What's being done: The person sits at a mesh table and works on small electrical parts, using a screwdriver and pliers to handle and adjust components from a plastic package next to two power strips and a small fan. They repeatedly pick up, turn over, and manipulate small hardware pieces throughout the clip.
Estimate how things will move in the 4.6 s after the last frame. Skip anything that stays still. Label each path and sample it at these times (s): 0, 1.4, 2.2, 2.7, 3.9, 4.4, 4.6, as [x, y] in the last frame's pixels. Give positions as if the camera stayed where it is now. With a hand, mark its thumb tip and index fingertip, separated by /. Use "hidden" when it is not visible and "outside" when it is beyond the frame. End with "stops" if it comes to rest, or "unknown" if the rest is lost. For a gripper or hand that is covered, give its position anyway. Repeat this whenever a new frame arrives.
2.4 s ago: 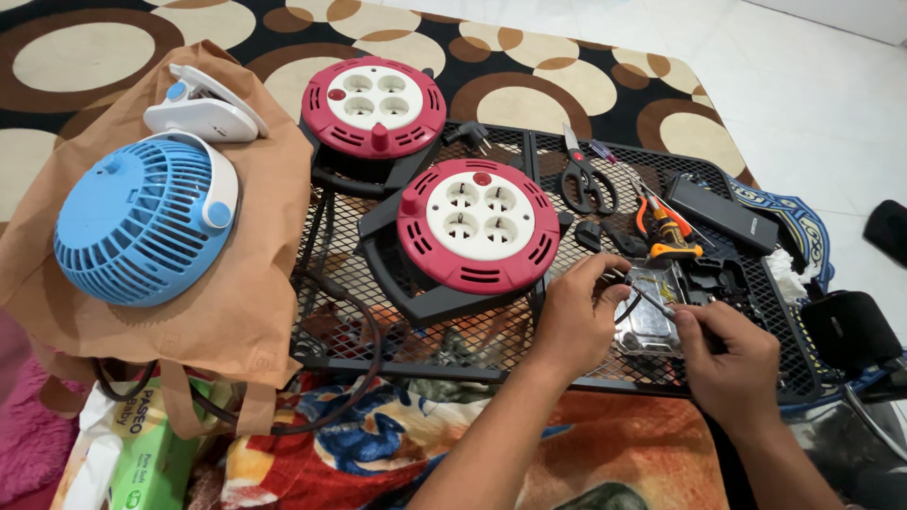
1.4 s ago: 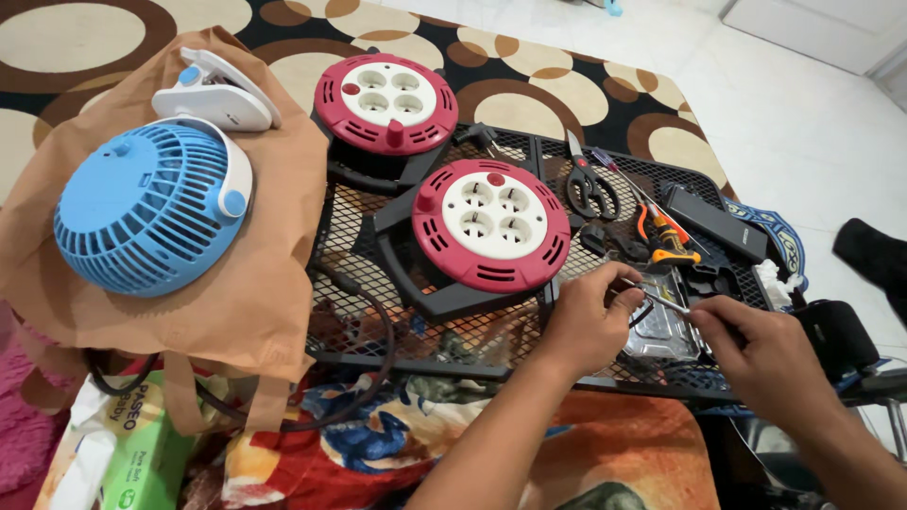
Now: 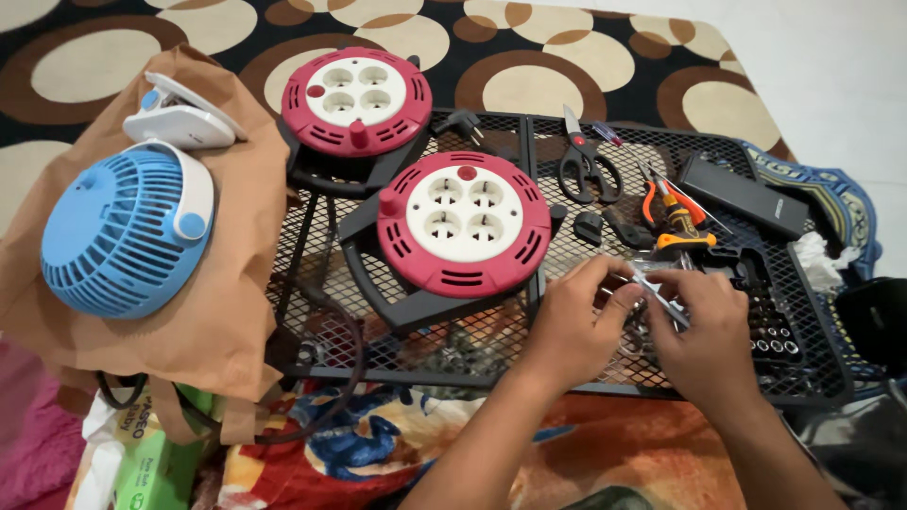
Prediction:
slim silver screwdriver: [663, 302] [664, 312] [671, 317] [698, 311] [709, 312] stops
small plug insert on black cord: [618, 283] [618, 295] [623, 298] [652, 293] [659, 288] [651, 291] [638, 286]
left hand: [639, 287]/[630, 275] [638, 307]/[629, 282] [644, 311]/[633, 289] [656, 308]/[659, 282] [665, 304]/[663, 277] [661, 301]/[659, 279] [651, 297]/[647, 279]
right hand: [647, 300]/[653, 278] [643, 308]/[643, 293] [647, 309]/[652, 298] [674, 298]/[678, 293] [682, 297]/[682, 288] stops

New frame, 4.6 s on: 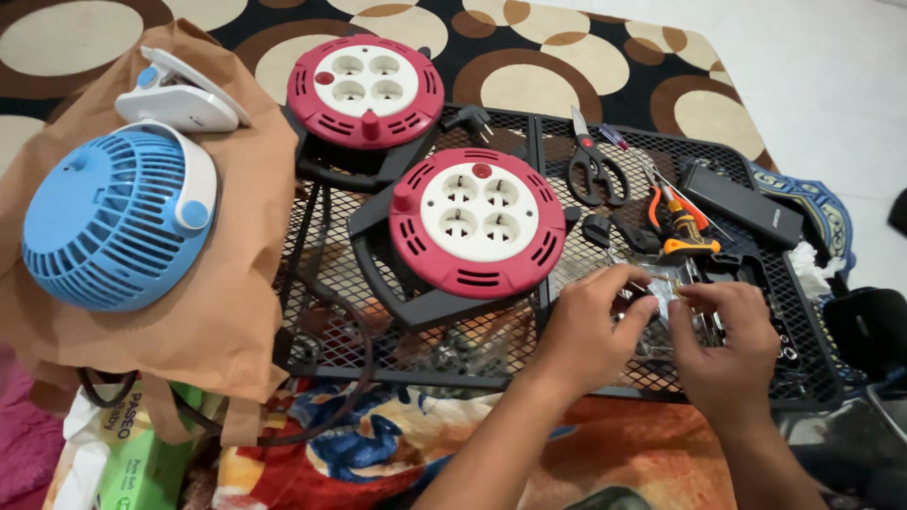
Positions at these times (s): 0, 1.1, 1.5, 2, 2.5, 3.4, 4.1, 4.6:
slim silver screwdriver: [704, 320] [674, 319] [697, 310] [698, 308] [699, 306] hidden hidden hidden
left hand: [653, 301]/[647, 282] [631, 302]/[638, 288] [646, 292]/[654, 273] [644, 281]/[651, 264] [630, 273]/[648, 263] [641, 280]/[657, 258] [645, 286]/[649, 259] [646, 284]/[645, 252]
right hand: [675, 304]/[687, 293] [640, 314]/[651, 296] [663, 297]/[672, 290] [664, 297]/[671, 289] [652, 304]/[671, 280] [658, 298]/[662, 289] [667, 298]/[659, 298] [658, 303]/[667, 289]

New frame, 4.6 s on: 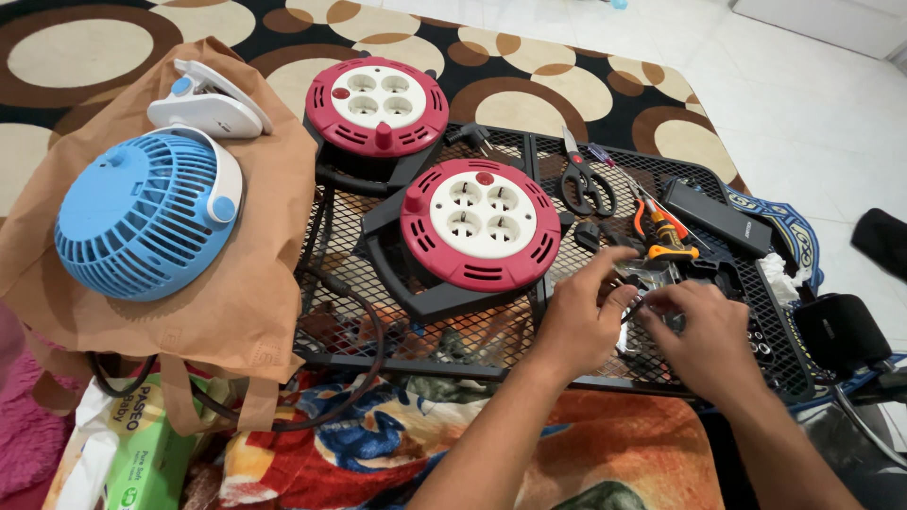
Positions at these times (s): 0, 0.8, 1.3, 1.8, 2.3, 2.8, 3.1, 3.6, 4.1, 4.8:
slim silver screwdriver: hidden [661, 284] [649, 300] [663, 305] [668, 304] [663, 306] [659, 310] [649, 313] [671, 315] [665, 319]
small plug insert on black cord: [624, 285] [587, 266] [585, 279] [602, 282] [621, 284] [616, 283] [610, 284] [608, 287] [626, 290] [627, 288]
left hand: [632, 292]/[631, 264] [603, 275]/[593, 250] [594, 285]/[591, 263] [605, 274]/[605, 264] [632, 283]/[633, 266] [622, 282]/[626, 266] [612, 287]/[618, 266] [601, 291]/[618, 269] [633, 298]/[643, 269] [620, 293]/[651, 267]
right hand: [644, 313]/[651, 300] [675, 305]/[673, 290] [659, 314]/[659, 304] [669, 317]/[671, 308] [682, 320]/[687, 310] [676, 321]/[682, 313] [665, 321]/[672, 309] [658, 324]/[662, 313] [697, 327]/[681, 323] [676, 322]/[653, 330]

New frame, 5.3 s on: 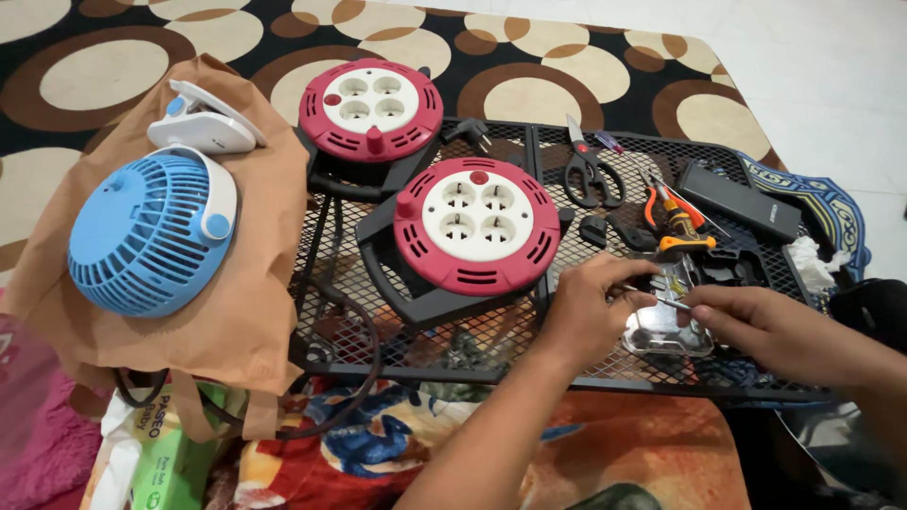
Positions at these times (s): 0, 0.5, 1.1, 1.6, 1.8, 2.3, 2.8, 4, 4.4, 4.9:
slim silver screwdriver: [679, 305] [672, 297] [703, 285] [681, 292] [664, 298] [655, 299] [660, 300] [673, 291] stops
left hand: [650, 301]/[654, 270] [657, 288]/[639, 267] [641, 278]/[644, 253] [646, 278]/[644, 255] [637, 284]/[641, 259] [624, 296]/[636, 267] [631, 299]/[634, 270] [643, 291]/[652, 258] [636, 290]/[637, 260] [637, 284]/[629, 261]
right hand: [690, 314]/[674, 319] [679, 313]/[675, 294] [688, 305]/[696, 285] [665, 288]/[673, 270] [652, 298]/[657, 275] [632, 304]/[646, 284] [644, 301]/[650, 290] [657, 297]/[667, 283] [655, 299]/[671, 283] [673, 290]/[661, 281]

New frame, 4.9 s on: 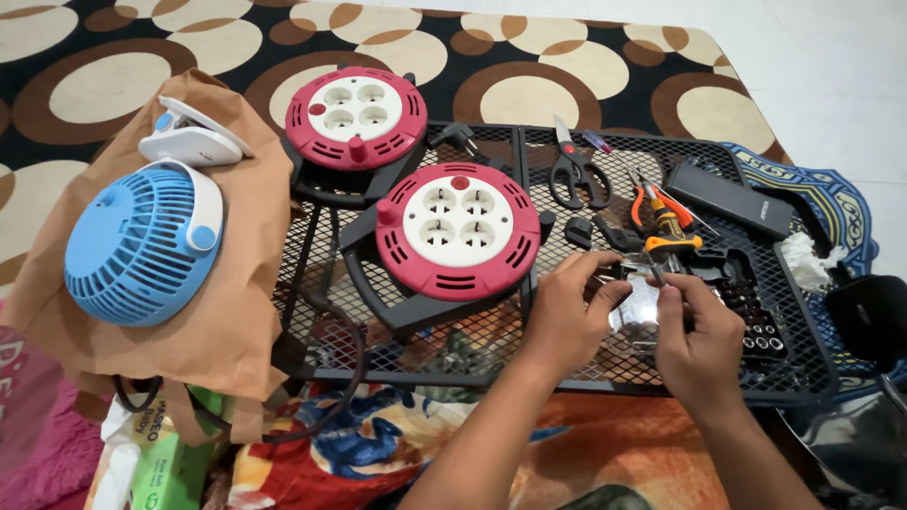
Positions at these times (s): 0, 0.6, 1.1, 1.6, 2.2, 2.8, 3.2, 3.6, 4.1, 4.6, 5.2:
slim silver screwdriver: [665, 285] [675, 281] [685, 284] [711, 281] [689, 294] [675, 301] [683, 302] [694, 296] [704, 290] [727, 302] [729, 297]
small plug insert on black cord: [612, 275] [636, 268] [642, 265] [642, 269] [637, 272] [625, 278] [629, 282] [640, 279] [655, 272] stops
left hand: [629, 284]/[620, 260] [649, 279]/[646, 253] [650, 277]/[650, 248] [652, 279]/[655, 255] [649, 285]/[648, 258] [634, 288]/[638, 263] [645, 295]/[644, 267] [656, 291]/[652, 266] [664, 283]/[660, 259] stops
right hand: [667, 288]/[656, 279] [675, 286]/[678, 273] [677, 286]/[685, 281] [724, 294]/[713, 280] [706, 314]/[699, 294] [692, 316]/[685, 299] [694, 308]/[694, 312] [712, 306]/[701, 299] [724, 311]/[724, 289] [743, 303]/[711, 305] [749, 306]/[758, 323]

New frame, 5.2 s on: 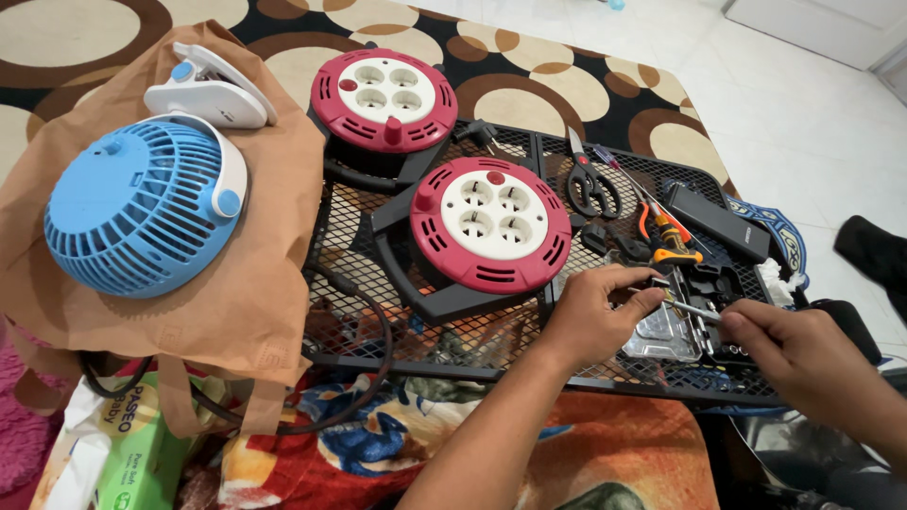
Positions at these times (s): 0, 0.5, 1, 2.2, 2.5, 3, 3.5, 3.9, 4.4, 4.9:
slim silver screwdriver: [706, 313] [711, 309] [712, 327] [716, 323] [676, 323] [662, 326] [676, 320] [671, 336] [665, 327] [665, 311]
small plug insert on black cord: [652, 286] [649, 283] [652, 293] [649, 286] [634, 287] [624, 292] [624, 295] [634, 300] [639, 300] [653, 302]
left hand: [663, 297]/[657, 276] [663, 297]/[655, 278] [664, 308]/[663, 281] [650, 283]/[657, 276] [638, 288]/[640, 278] [629, 296]/[633, 282] [628, 310]/[635, 283] [637, 319]/[652, 289] [645, 321]/[660, 296] [658, 321]/[665, 293]
right hand: [724, 323]/[729, 338] [726, 319]/[738, 319] [735, 331]/[710, 336] [737, 334]/[719, 338] [689, 341]/[682, 338] [676, 340]/[664, 341] [707, 334]/[678, 328] [694, 346]/[675, 358] [684, 327]/[679, 355] [669, 324]/[669, 327]

